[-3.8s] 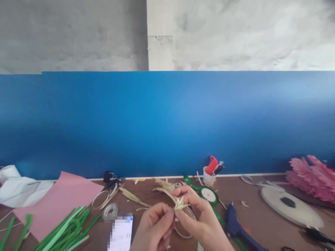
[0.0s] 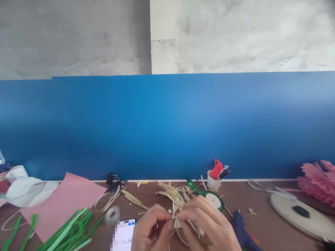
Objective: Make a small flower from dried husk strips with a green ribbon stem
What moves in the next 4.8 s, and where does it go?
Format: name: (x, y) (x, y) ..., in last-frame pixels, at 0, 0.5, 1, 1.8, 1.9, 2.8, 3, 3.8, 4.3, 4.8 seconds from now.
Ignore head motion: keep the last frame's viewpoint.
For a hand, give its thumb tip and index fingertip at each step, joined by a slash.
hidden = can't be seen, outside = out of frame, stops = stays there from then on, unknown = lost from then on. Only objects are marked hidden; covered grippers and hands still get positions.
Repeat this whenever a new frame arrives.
small fringed husk flower: (176, 208) (171, 199) (173, 201) (173, 202) (173, 202) (172, 199) (171, 199) (172, 199) (174, 199) (174, 196)
right hand: (187, 215)/(181, 224) (187, 208)/(183, 203) (170, 208)/(174, 216) (171, 210)/(176, 224) (172, 209)/(178, 223) (173, 206)/(178, 218) (172, 206)/(176, 219) (171, 210)/(173, 216) (171, 208)/(176, 214) (169, 207)/(170, 207)

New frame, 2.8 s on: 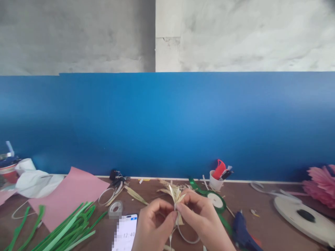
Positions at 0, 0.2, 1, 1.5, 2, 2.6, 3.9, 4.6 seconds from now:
small fringed husk flower: (175, 197) (174, 196) (176, 196) (178, 196) (177, 193) (185, 193) hidden hidden
left hand: (177, 210)/(175, 217) (172, 210)/(174, 219) (175, 207)/(176, 218) (180, 212)/(174, 217) (176, 206)/(176, 219) (179, 206)/(173, 213) (158, 189)/(160, 186) (165, 192)/(164, 190)
right hand: (177, 203)/(181, 215) (176, 203)/(179, 216) (175, 206)/(177, 213) (175, 205)/(180, 211) (173, 204)/(174, 204) (177, 197)/(183, 204) (194, 193)/(194, 187) (186, 188)/(185, 184)

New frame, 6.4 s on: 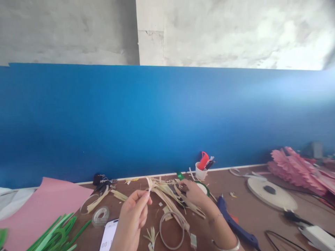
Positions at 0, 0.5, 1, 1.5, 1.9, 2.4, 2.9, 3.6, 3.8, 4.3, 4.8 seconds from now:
small fringed husk flower: (151, 184) (149, 184) (136, 178) (137, 178) hidden hidden hidden hidden hidden hidden hidden
large dried corn husk: (171, 204) (171, 204) (171, 204) (171, 204) (161, 184) (161, 184) (178, 174) (164, 181) (159, 175) (162, 174) (164, 175)
left hand: (151, 191)/(150, 203) (150, 191)/(149, 203) (136, 185)/(139, 193) (136, 185)/(136, 192) (145, 188)/(141, 187) (160, 181)/(155, 190) (154, 179)/(152, 172) (163, 179)/(160, 185) (162, 176)/(157, 183) (165, 181)/(163, 192) (166, 188)/(166, 192)
right hand: (179, 190)/(179, 185) (177, 188)/(176, 183) (176, 186)/(176, 181) (169, 195)/(170, 194) (171, 187)/(171, 193) (169, 181)/(166, 184) (180, 171)/(180, 180) (171, 176)/(171, 184) (165, 184)/(169, 190) (168, 181)/(167, 190) (166, 183)/(169, 191)

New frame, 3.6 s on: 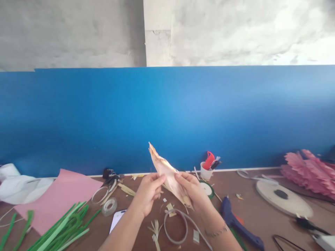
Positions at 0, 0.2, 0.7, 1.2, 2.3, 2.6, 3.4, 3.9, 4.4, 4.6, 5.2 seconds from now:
large dried corn husk: (167, 174) (164, 168) (166, 168) (168, 169) (122, 177) (122, 176) (125, 180) (135, 183) (137, 181) (140, 182) (147, 182)
black-handled scissors: hidden hidden hidden hidden hidden hidden (186, 195) (168, 194) (168, 193) (169, 192) (180, 187)
narrow dried husk strip: hidden hidden hidden hidden (182, 206) (178, 207) (156, 210) (156, 210) (156, 210) (156, 210) hidden
left hand: (168, 174)/(164, 181) (166, 172)/(161, 179) (169, 177)/(167, 187) (170, 183)/(170, 187) (136, 177)/(132, 186) (137, 170)/(138, 173) (141, 170)/(143, 182) (152, 177)/(143, 200) (154, 178)/(144, 202) (157, 179)/(147, 203) (162, 189)/(160, 188)
right hand: (175, 173)/(175, 180) (169, 179)/(173, 186) (172, 177)/(171, 185) (170, 179)/(173, 186) (179, 193)/(180, 186) (178, 181)/(178, 174) (183, 197)/(181, 191) (161, 199)/(162, 193) (158, 203)/(163, 196) (159, 200)/(163, 194) (168, 195)/(175, 179)

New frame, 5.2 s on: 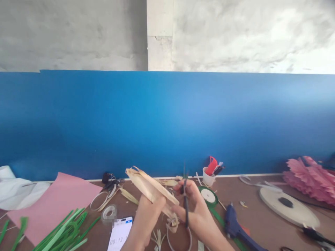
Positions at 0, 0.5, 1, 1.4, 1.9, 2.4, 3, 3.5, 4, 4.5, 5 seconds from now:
large dried corn husk: (152, 190) (157, 182) (135, 177) (139, 178) (138, 179) (138, 179) (140, 175) (141, 176) (142, 176) (136, 175) (137, 177)
black-handled scissors: (185, 195) (186, 187) (166, 214) (167, 210) (168, 210) (169, 211) (174, 212) (175, 212) (178, 214) (177, 216) (177, 218)
left hand: (166, 197)/(165, 196) (172, 193)/(172, 193) (152, 181)/(152, 180) (155, 182)/(153, 184) (154, 181)/(153, 183) (151, 177)/(151, 180) (150, 178)/(150, 191) (151, 176)/(155, 180) (152, 178)/(156, 188) (147, 175)/(153, 179) (150, 175)/(154, 178)
right hand: (174, 204)/(180, 186) (173, 193)/(179, 186) (161, 234)/(163, 213) (164, 228)/(164, 212) (161, 224)/(164, 212) (160, 225)/(164, 212) (165, 224)/(169, 214) (166, 224)/(171, 216) (172, 229)/(173, 218) (171, 236)/(174, 219) (170, 236)/(173, 219)

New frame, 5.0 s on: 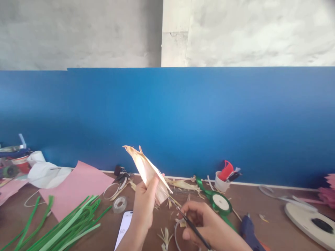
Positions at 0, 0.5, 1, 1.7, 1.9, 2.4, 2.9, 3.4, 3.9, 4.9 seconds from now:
large dried corn husk: (148, 173) (148, 174) (147, 174) (147, 175) (147, 176) (147, 178) (146, 180) (148, 183) (150, 184) (165, 191)
black-handled scissors: (187, 220) (188, 220) (186, 218) (185, 217) (186, 215) (185, 216) (185, 216) (184, 216) (185, 216) (196, 196)
left hand: (161, 173)/(165, 176) (162, 174)/(165, 177) (159, 173)/(164, 177) (160, 175)/(163, 175) (159, 174)/(163, 173) (160, 175)/(163, 173) (161, 176)/(164, 176) (162, 177)/(164, 179) (163, 177)/(165, 182) (174, 188)/(174, 192)
right hand: (179, 237)/(183, 221) (181, 238)/(182, 221) (181, 234)/(182, 219) (176, 232)/(181, 219) (176, 233)/(182, 219) (174, 232)/(181, 219) (173, 229)/(180, 218) (172, 226)/(179, 218) (177, 225)/(180, 219) (181, 199)/(189, 192)

